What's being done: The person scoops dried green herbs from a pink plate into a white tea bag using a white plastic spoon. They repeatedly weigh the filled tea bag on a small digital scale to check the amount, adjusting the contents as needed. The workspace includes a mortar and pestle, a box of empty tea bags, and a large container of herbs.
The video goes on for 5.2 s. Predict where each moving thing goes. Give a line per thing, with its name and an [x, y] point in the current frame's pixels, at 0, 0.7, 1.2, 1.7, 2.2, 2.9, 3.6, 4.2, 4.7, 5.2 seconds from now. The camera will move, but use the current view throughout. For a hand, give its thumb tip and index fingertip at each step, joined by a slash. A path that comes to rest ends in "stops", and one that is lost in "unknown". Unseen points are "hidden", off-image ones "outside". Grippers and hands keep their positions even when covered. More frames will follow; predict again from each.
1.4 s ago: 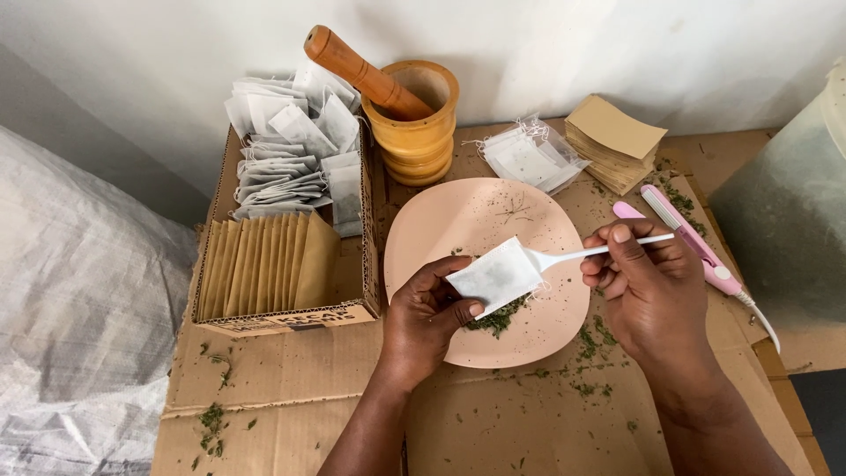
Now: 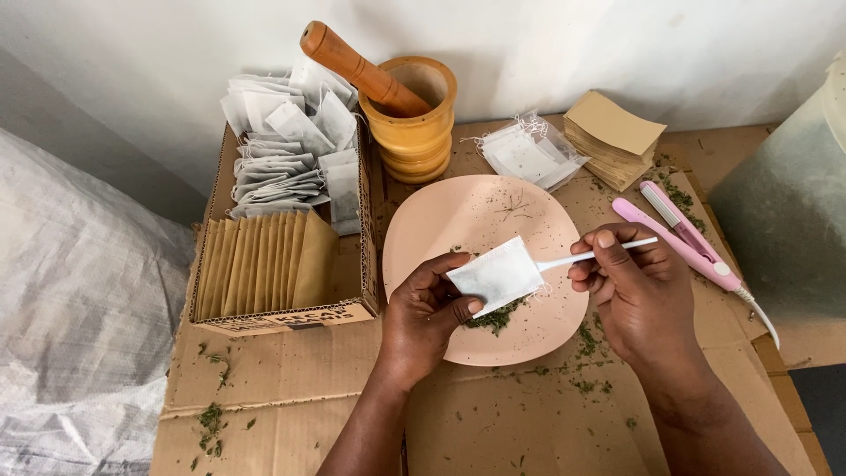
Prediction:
white tea bag: [496, 275] [494, 275] [493, 273] [488, 272] [460, 258] [444, 251] [441, 252] [468, 273] [464, 285] [462, 279]
white plastic spoon: [571, 258] [589, 252] [598, 249] [599, 249] [588, 254] [580, 302] [557, 310] hidden hidden [565, 311]
left hand: [481, 303]/[467, 262] [478, 302]/[465, 261] [477, 300]/[464, 257] [473, 299]/[460, 255] [463, 289]/[448, 245] [454, 282]/[433, 245] [451, 285]/[434, 248] [482, 305]/[473, 254] [469, 289]/[475, 281] [463, 283]/[469, 275]
right hand: [600, 234]/[594, 242] [619, 226]/[611, 235] [632, 224]/[625, 231] [638, 223]/[630, 236] [629, 239]/[618, 246] [603, 308]/[595, 304] [558, 349]/[561, 330] [495, 259]/[491, 249] [493, 277]/[490, 262] [686, 295]/[658, 278]

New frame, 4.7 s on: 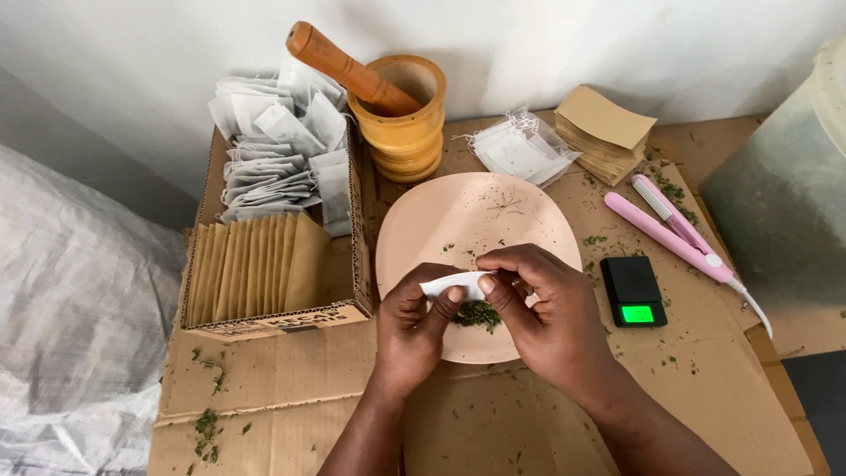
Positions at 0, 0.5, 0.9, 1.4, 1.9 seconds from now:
right hand: [484, 276]/[481, 261] [678, 289]/[651, 272] [667, 287]/[639, 275] stops

